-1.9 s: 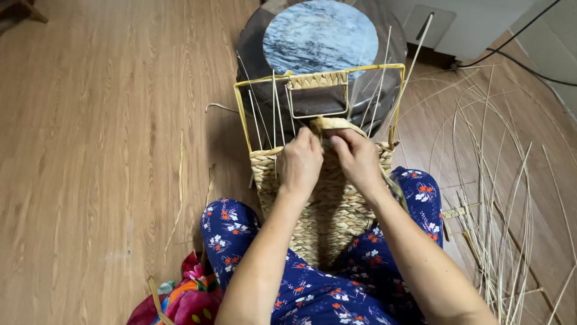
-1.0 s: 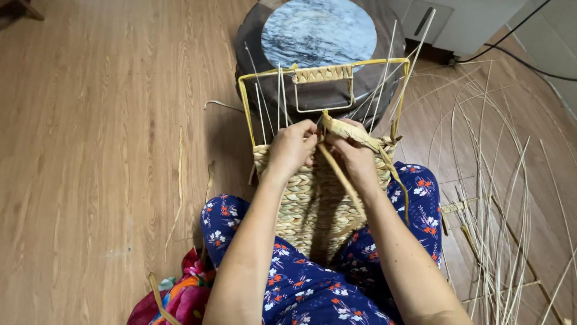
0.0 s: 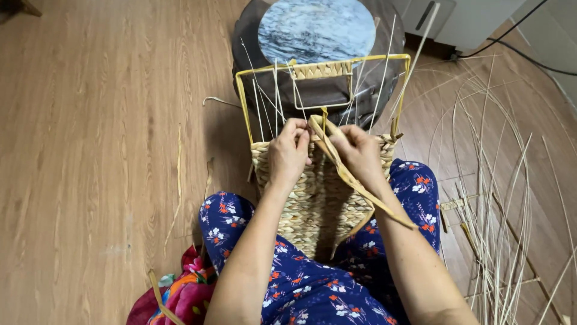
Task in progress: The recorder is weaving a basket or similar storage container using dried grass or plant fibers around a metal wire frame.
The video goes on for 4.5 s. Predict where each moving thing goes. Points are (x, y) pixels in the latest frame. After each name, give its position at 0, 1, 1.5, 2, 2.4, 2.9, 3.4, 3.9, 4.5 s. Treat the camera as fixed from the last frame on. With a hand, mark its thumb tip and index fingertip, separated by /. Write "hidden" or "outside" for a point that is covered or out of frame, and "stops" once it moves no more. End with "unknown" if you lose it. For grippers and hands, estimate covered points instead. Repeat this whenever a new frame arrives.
pale greenish dried fiber strand: (353, 182) (396, 152) (425, 172) (418, 213) (370, 189) (352, 164) (407, 139) (395, 134) (401, 135)
tan dried fiber strand: (359, 224) (357, 182) (388, 183) (351, 114) (381, 131) (359, 141) (353, 148) (346, 155) (373, 184)
left hand: (307, 132)/(306, 127) (296, 137)/(295, 122) (318, 156)/(336, 134) (328, 138)/(326, 134) (343, 143)/(349, 126) (333, 129)/(335, 128) (341, 133)/(333, 134) (329, 143)/(334, 135) (353, 145)/(356, 136)
right hand: (334, 137)/(334, 136) (478, 158)/(467, 152) (371, 155)/(362, 148) (336, 135)/(334, 130) (371, 143)/(376, 121) (356, 151)/(370, 140) (358, 147)/(357, 139) (353, 121)/(358, 116) (388, 142)/(393, 114)

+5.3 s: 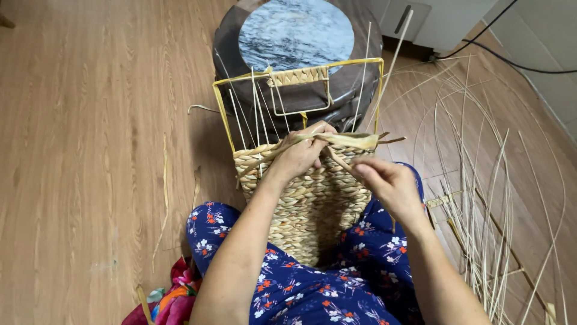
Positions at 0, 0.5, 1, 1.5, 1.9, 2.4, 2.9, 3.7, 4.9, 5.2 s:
pale greenish dried fiber strand: (329, 139) (385, 158) (391, 151) (392, 157) (418, 192) (362, 171) (366, 168) (399, 106) (377, 139) (384, 139)
tan dried fiber strand: (353, 172) (350, 168) (362, 172) (383, 133) (338, 140) (364, 135) (380, 139) hidden (381, 176) (379, 171)
left hand: (331, 133)/(335, 136) (329, 134)/(334, 135) (332, 131)/(328, 131) (348, 145)/(345, 144) (340, 134)/(336, 142) (341, 136)/(338, 137) (342, 133)/(341, 123) (346, 130)/(341, 131) (353, 126)/(355, 127) (369, 143)/(355, 125)
right hand: (362, 167)/(363, 152) (380, 138)/(372, 138) (399, 165)/(381, 168) (407, 127)/(404, 121) (351, 138)/(350, 129) (366, 135)/(366, 125) (397, 134)/(394, 137) (376, 139)/(372, 130) (393, 143)/(399, 143) (392, 153)/(399, 143)

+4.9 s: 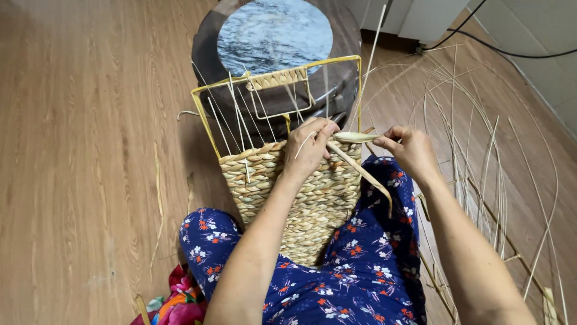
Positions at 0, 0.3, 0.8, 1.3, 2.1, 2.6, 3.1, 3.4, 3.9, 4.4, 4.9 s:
pale greenish dried fiber strand: (359, 137) (364, 137) (353, 141) (411, 173) (369, 153) (382, 130) (379, 84) (399, 83) (401, 118) (308, 128) (330, 128)
tan dried fiber strand: (365, 173) (362, 168) (371, 97) (382, 112) (367, 131) (375, 148) (377, 148) (378, 147) (382, 137) (371, 138) (369, 136)
left hand: (333, 126)/(336, 127) (350, 142)/(335, 125) (341, 132)/(335, 131) (348, 126)/(343, 124) (348, 136)/(323, 131) (360, 129)/(354, 114) (352, 127)/(348, 129) (359, 124)/(366, 113) (350, 114)/(345, 104) (359, 120)/(358, 120) (364, 127)/(359, 126)
right hand: (376, 140)/(382, 139) (373, 150)/(380, 139) (362, 139)/(364, 131) (355, 136)/(357, 132) (386, 130)/(392, 123) (391, 131)/(396, 123) (364, 117)/(359, 108) (369, 107)/(368, 95) (421, 104)/(410, 112) (378, 134)/(375, 125) (364, 123)/(368, 117)

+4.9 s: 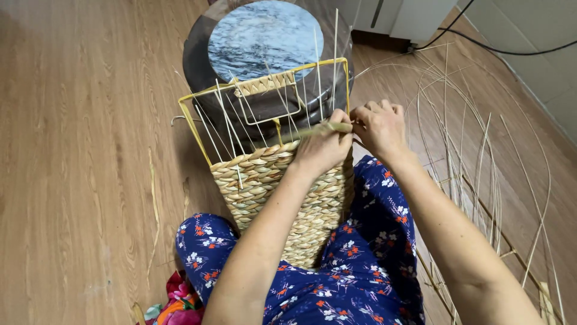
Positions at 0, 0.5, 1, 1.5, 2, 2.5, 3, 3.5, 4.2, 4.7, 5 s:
pale greenish dried fiber strand: (316, 131) (347, 165) (350, 164) (306, 133) (321, 148) (328, 130) (336, 119) (360, 151) (292, 204) (308, 164) (293, 182)
tan dried fiber strand: (356, 137) (342, 135) (326, 132) (308, 128) (289, 123) (270, 119) (245, 128) (252, 146) (267, 146) (277, 147) (283, 147)
left hand: (349, 129)/(344, 128) (343, 124)/(337, 118) (331, 146)/(325, 142) (330, 134)/(334, 122) (338, 144)/(341, 135) (326, 136)/(321, 138) (302, 145)/(297, 145) (318, 142)/(316, 140) (326, 123)/(327, 121) (301, 141)/(293, 145) (257, 164)/(255, 151)
right hand: (350, 125)/(353, 118) (351, 134)/(348, 118) (352, 142)/(354, 118) (342, 125)/(342, 119) (340, 125)/(338, 120) (337, 124)/(338, 125) (336, 128)/(335, 121) (353, 115)/(349, 109) (331, 128)/(330, 122) (316, 134)/(319, 127) (319, 129)/(322, 126)

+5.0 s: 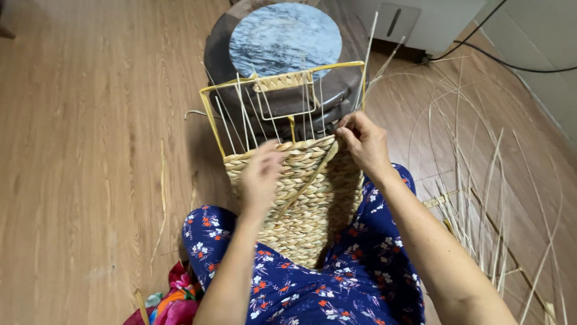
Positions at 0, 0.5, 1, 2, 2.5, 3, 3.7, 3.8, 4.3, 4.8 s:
pale greenish dried fiber strand: (311, 179) (309, 181) (308, 182) (310, 180) (338, 150) (328, 179) (315, 132) (286, 118) (330, 158) (262, 173)
long golden dried fiber strand: hidden hidden (177, 241) (177, 197) (252, 199) (242, 195) (221, 226) (234, 217) (280, 182) (322, 151)
left hand: (277, 158)/(276, 146) (183, 286)/(183, 281) (199, 318)/(197, 315) (247, 164)/(252, 156) (335, 134)/(334, 130) (337, 138)/(333, 138) (315, 136)/(310, 126) (326, 142)/(318, 135) (341, 148)/(338, 145) (324, 157)/(313, 136)
right hand: (341, 129)/(345, 126) (340, 129)/(343, 127) (340, 129)/(343, 128) (341, 128)/(345, 123) (350, 143)/(356, 139) (343, 141)/(347, 134) (329, 135)/(328, 125) (329, 129)/(331, 122) stops

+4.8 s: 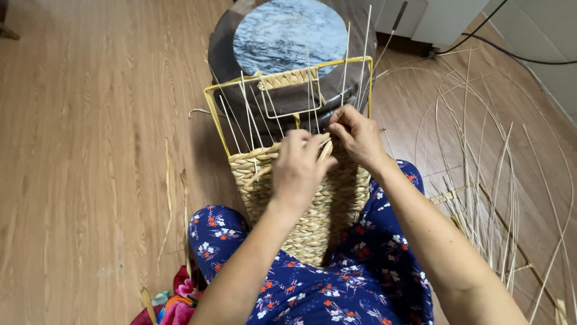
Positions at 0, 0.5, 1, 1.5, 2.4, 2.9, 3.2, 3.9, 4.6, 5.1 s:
pale greenish dried fiber strand: (263, 172) (250, 155) (327, 186) hidden hidden (289, 116) (303, 121) hidden hidden hidden
long golden dried fiber strand: (323, 149) (225, 207) (215, 151) (330, 221) (215, 211) (213, 182) (233, 212) (231, 217) (229, 204) (229, 178)
left hand: (325, 155)/(314, 134) (311, 144)/(307, 134) (316, 131)/(312, 128) (323, 155)/(318, 140) (294, 150)/(293, 141) (303, 138)/(300, 134) (311, 139)/(310, 138) (295, 170)/(299, 137) (290, 140)/(288, 144) (299, 157)/(295, 150)
right hand: (333, 123)/(335, 121) (319, 145)/(315, 127) (328, 130)/(329, 118) (321, 132)/(318, 126) (322, 130)/(323, 126) (314, 130)/(317, 124) (315, 126)/(315, 123) (311, 129)/(312, 124) (299, 139)/(299, 134) (301, 137)/(304, 128)

